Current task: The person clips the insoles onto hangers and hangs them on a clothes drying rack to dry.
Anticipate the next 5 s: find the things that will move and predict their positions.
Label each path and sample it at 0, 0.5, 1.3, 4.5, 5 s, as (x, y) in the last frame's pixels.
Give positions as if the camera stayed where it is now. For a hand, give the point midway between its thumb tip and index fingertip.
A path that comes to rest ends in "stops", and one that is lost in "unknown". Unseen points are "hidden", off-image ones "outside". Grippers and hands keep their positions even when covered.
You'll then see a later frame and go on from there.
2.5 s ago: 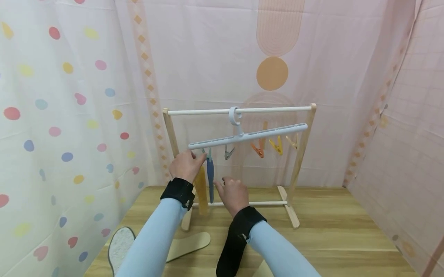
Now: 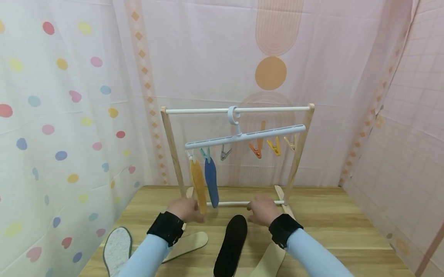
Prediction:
left hand: (191, 217) (192, 221) (190, 233) (192, 249) (192, 247)
right hand: (238, 215) (239, 233) (233, 262) unknown

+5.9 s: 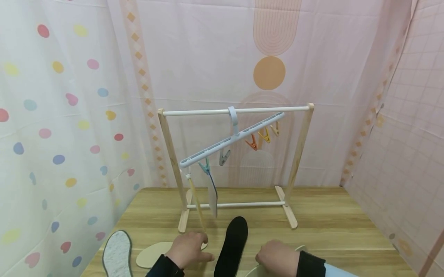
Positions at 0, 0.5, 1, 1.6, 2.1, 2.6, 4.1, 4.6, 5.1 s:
pale green and teal insole: (274, 265) (260, 248) (258, 235) (255, 226) (255, 225) (254, 224) (255, 202) (251, 200) (247, 198)
left hand: (199, 250) (200, 248) (203, 242) (206, 232) (204, 228) (200, 227) (209, 196) (210, 176) (214, 164)
right hand: (255, 265) (251, 244) (248, 232) (246, 225) (246, 224) (245, 223) (244, 197) (242, 194) (240, 192)

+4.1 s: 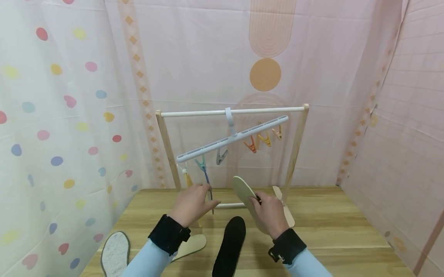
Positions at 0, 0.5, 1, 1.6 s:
pale green and teal insole: (251, 202) (247, 200) (244, 198) (244, 195)
left hand: (206, 196) (207, 176) (211, 164) (215, 159)

